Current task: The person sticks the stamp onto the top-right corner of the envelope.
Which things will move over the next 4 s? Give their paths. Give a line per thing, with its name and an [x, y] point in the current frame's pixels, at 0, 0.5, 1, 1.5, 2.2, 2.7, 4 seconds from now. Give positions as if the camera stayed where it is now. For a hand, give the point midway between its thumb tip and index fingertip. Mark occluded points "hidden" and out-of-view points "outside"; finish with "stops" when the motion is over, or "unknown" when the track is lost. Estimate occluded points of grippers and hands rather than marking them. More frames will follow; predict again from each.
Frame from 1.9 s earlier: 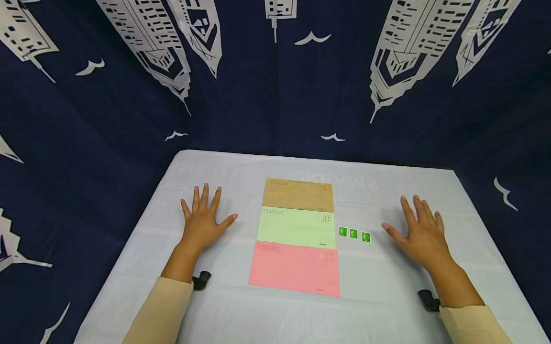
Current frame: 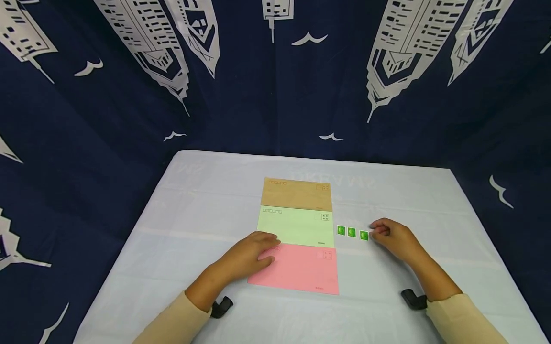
green postage stamp: [364, 235] [364, 235] [364, 235] [363, 234] [369, 230] [369, 231] [349, 239]
left hand: [282, 251] [287, 264] [285, 269] [286, 271] [290, 273] [291, 271] unknown
right hand: [376, 232] [374, 234] [374, 235] [375, 236] [380, 231] [378, 231] [357, 238]

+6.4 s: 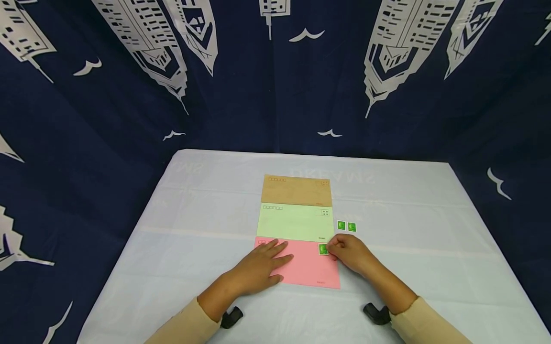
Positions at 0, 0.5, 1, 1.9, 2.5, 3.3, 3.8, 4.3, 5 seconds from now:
right hand: [334, 250] [333, 250] [334, 250] [336, 245] [331, 259] [328, 263] stops

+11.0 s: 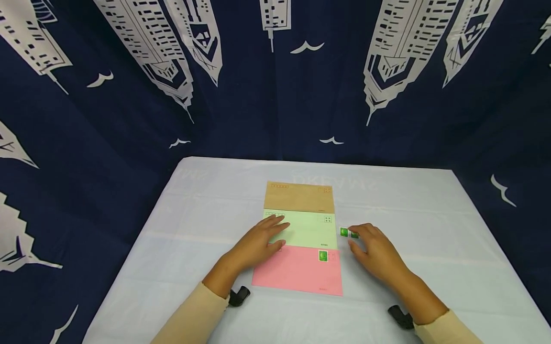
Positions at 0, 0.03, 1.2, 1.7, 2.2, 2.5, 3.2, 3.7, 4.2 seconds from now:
right hand: [355, 236] [356, 236] [363, 233] stops

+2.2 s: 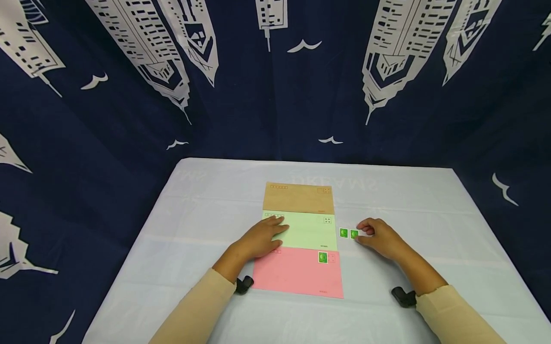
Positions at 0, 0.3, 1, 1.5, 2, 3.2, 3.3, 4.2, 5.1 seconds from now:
green postage stamp: [354, 234] [354, 234] [354, 234] [356, 234] [357, 229] [353, 224] [353, 223] [344, 213] [332, 214]
right hand: [362, 234] [362, 234] [363, 235] [364, 235] [365, 231] [362, 227] [361, 227] [353, 216] [342, 213]

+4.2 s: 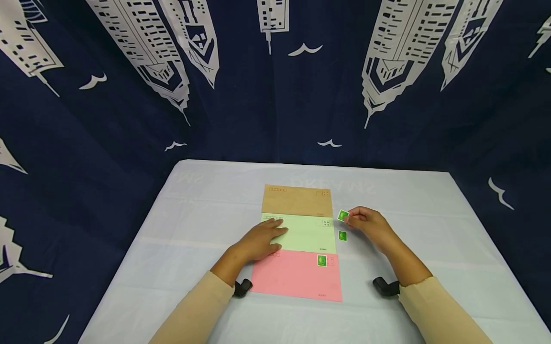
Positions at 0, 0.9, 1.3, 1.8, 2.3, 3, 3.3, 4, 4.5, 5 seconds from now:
green postage stamp: [343, 216] [332, 217] [331, 216] [327, 218] [324, 220] [322, 221] stops
right hand: [352, 219] [342, 216] [342, 216] [338, 218] [334, 220] stops

